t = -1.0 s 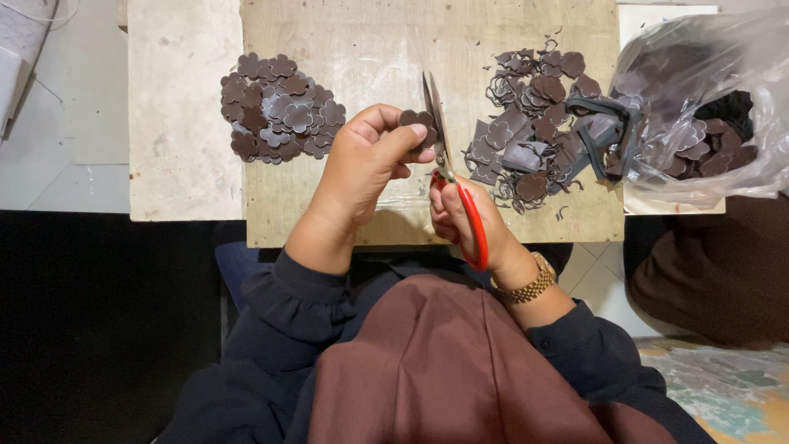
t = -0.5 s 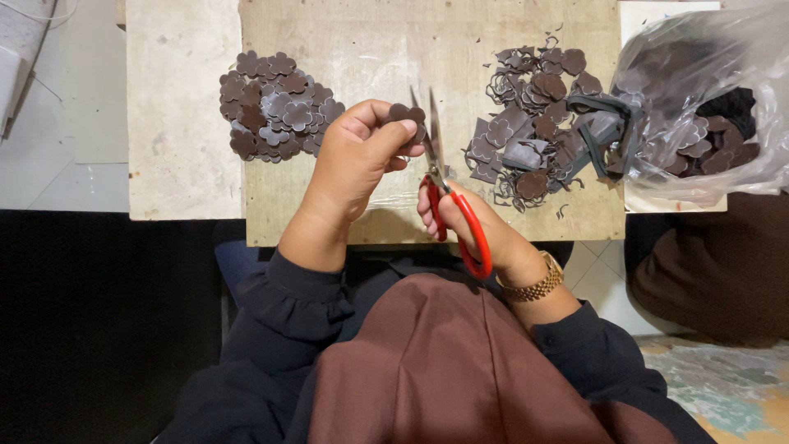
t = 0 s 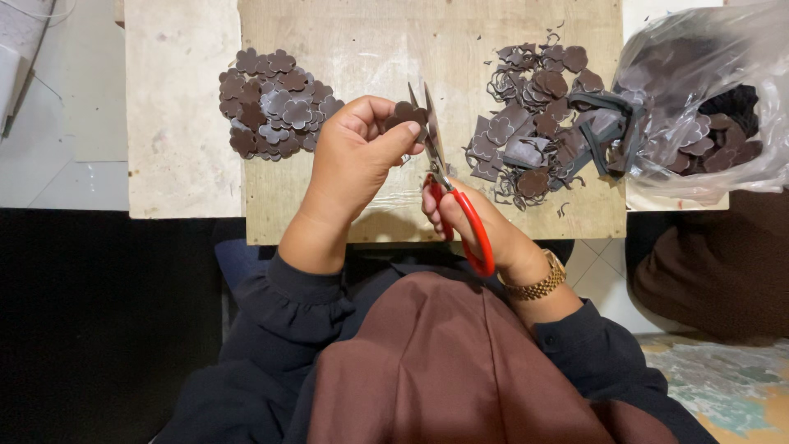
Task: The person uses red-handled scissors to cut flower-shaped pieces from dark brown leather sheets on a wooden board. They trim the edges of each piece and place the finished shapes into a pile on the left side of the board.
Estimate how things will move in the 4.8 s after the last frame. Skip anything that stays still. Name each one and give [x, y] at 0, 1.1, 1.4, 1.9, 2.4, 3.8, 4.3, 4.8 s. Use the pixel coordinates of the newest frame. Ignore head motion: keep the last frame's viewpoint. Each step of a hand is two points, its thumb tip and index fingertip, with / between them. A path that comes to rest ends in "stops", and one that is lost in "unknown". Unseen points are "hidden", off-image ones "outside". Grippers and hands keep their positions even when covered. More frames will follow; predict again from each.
red-handled scissors: [439, 176] [450, 170] [447, 170] [440, 177] [438, 188] [569, 178] [570, 174] [518, 170]
brown leather flower piece: [408, 120] [423, 114] [421, 116] [403, 122] [401, 137] hidden hidden hidden
left hand: [411, 125]/[411, 119] [421, 130]/[416, 94] [421, 120]/[421, 108] [408, 128]/[407, 111] [410, 147]/[394, 111] [500, 193]/[465, 117] [521, 135]/[511, 100] [480, 102]/[477, 99]
right hand: [443, 198]/[427, 209] [455, 181]/[433, 199] [450, 188]/[428, 201] [447, 200]/[423, 205] [439, 213]/[427, 217] [580, 180]/[538, 194] [577, 168]/[540, 186] [495, 180]/[500, 189]

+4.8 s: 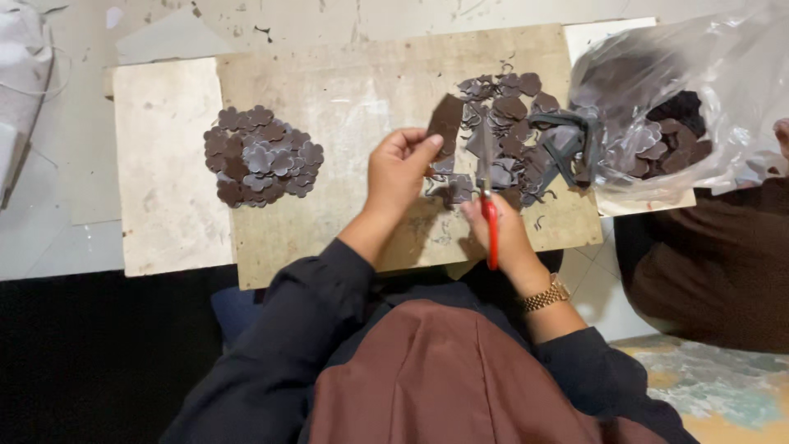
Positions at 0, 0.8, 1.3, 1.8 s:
red-handled scissors: [486, 192] [444, 202] [430, 207] [434, 205]
pointed brown leather strip: [444, 127] [379, 128] [396, 144] [401, 140]
left hand: [439, 136]/[437, 134] [374, 149]/[377, 144] [391, 164]/[390, 157] [395, 158]/[395, 154]
right hand: [465, 204]/[472, 211] [439, 232]/[419, 213] [435, 233]/[409, 229] [443, 229]/[413, 228]

